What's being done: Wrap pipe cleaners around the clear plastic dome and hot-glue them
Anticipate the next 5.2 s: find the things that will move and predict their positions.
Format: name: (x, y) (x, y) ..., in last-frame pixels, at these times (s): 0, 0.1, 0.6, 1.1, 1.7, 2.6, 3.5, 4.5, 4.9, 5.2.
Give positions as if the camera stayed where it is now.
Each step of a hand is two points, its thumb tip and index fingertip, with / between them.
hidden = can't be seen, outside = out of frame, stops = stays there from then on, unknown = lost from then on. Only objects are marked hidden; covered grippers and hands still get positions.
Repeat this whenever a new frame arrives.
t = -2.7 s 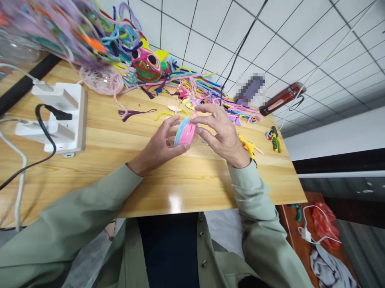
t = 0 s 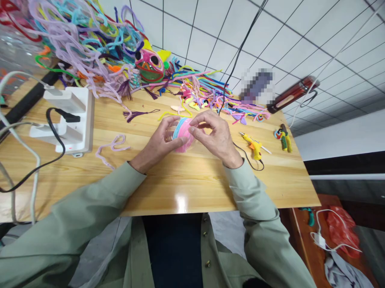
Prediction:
left hand: (189, 138)/(182, 119) (191, 140)/(181, 119) (189, 137)/(180, 118) (189, 139)/(181, 119) (190, 144)/(183, 118) (193, 149)/(187, 120) (194, 150)/(188, 119) (191, 142)/(182, 121) (187, 138)/(182, 122) (186, 136)/(182, 123)
right hand: (188, 127)/(189, 127) (186, 127)/(189, 128) (192, 121)/(187, 125) (188, 124)/(188, 127) (191, 124)/(193, 126) (195, 123)/(196, 126) (196, 124)/(196, 126) (189, 125)/(192, 128) (189, 128)/(190, 128) (187, 128)/(187, 129)

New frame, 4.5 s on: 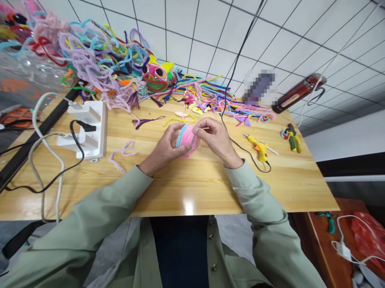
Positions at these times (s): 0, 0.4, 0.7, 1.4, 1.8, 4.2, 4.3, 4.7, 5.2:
clear plastic dome wrapped in pink and blue pipe cleaners: (188, 140) (188, 140) (185, 142) (183, 139) (184, 140) (201, 130) (203, 131) (207, 129) (198, 131)
left hand: (194, 146)/(186, 126) (191, 142)/(185, 127) (190, 140)/(186, 128) (187, 139)/(182, 125) (186, 140)/(181, 125) (200, 123)/(189, 120) (203, 123)/(193, 121) (207, 125)/(196, 118) (197, 123)/(190, 118)

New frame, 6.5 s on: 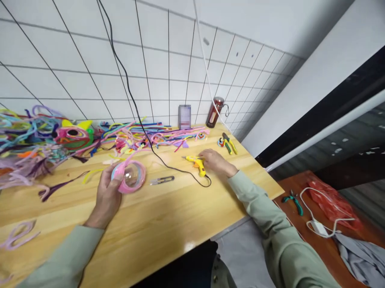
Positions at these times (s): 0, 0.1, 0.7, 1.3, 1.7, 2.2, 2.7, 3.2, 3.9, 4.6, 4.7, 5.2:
clear plastic dome wrapped in pink and blue pipe cleaners: (129, 176) (127, 174) (121, 171) (123, 172) (123, 171) (126, 171) (126, 170) (126, 169) (129, 172) (130, 174) (129, 173) (127, 177)
yellow hot glue gun with black cord: (197, 164) (197, 164) (198, 155) (212, 138) (196, 165) (197, 167) stops
left hand: (124, 169)/(119, 163) (121, 169)/(115, 163) (114, 167)/(108, 163) (117, 169)/(110, 163) (117, 170)/(109, 163) (119, 170)/(111, 162) (121, 167)/(115, 159) (119, 168)/(114, 159) (124, 169)/(116, 162) (124, 170)/(117, 164) (124, 170)/(117, 164) (122, 175)/(115, 165)
right hand: (207, 160)/(200, 156) (206, 159)/(202, 155) (203, 159)/(205, 155) (208, 147)/(212, 147) (202, 163)/(199, 161) (205, 163)/(199, 162) (212, 157)/(206, 156) (212, 155)/(208, 155) (194, 140)/(193, 141) (199, 142)/(198, 139) (200, 148)/(198, 146) (204, 152)/(201, 150)

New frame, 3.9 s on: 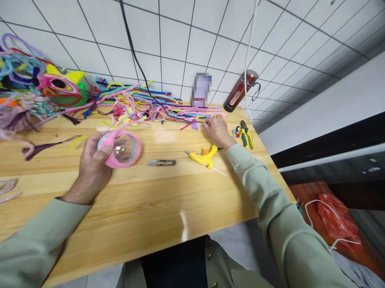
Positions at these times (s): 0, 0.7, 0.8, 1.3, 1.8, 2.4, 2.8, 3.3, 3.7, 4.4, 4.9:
clear plastic dome wrapped in pink and blue pipe cleaners: (122, 150) (123, 152) (122, 150) (120, 155) (113, 149) (119, 147) (136, 150) (132, 163) (136, 164) (137, 163) (140, 162)
left hand: (114, 146)/(108, 134) (115, 146)/(110, 137) (114, 146)/(110, 138) (113, 152)/(107, 138) (116, 149)/(97, 135) (117, 148)/(106, 133) (121, 145)/(128, 132) (125, 158)/(134, 143) (129, 162)/(137, 146) (140, 170)/(139, 147) (141, 170)/(138, 146)
right hand: (205, 124)/(204, 126) (211, 129)/(210, 125) (210, 136)/(209, 133) (214, 142)/(212, 139) (221, 143)/(217, 143) (232, 136)/(229, 134) (146, 169)/(139, 162) (134, 177)/(127, 152) (135, 178)/(131, 156) (138, 177)/(131, 151) (140, 177)/(138, 151)

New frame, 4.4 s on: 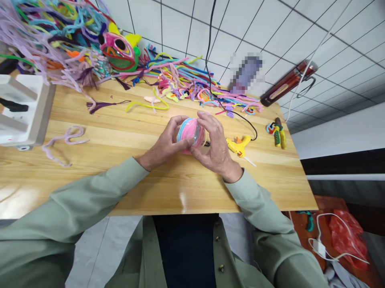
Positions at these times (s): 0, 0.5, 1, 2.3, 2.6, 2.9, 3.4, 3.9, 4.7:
left hand: (196, 141)/(189, 121) (195, 141)/(188, 120) (195, 144)/(187, 119) (186, 134)/(187, 122) (193, 140)/(186, 122) (195, 147)/(188, 121) (190, 140)/(186, 122) stops
right hand: (188, 148)/(193, 121) (189, 148)/(193, 124) (186, 152)/(193, 122) (188, 148)/(189, 127) (187, 148)/(188, 128) (187, 148)/(190, 126) (187, 148)/(188, 128) (186, 148)/(187, 128) (186, 149)/(192, 126)

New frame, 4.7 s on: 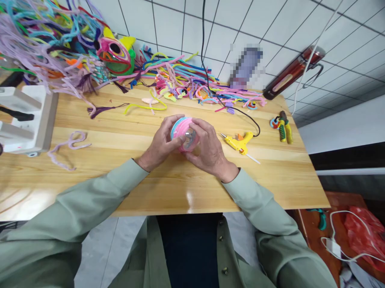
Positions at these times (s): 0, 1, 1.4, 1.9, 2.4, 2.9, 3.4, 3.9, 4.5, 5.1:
right hand: (185, 149)/(188, 126) (187, 146)/(188, 122) (184, 150)/(190, 118) (188, 149)/(192, 121) (186, 153)/(192, 122) (185, 157)/(194, 121) (186, 152)/(191, 121) (187, 153)/(191, 122) (186, 151)/(188, 125) (187, 151)/(187, 127)

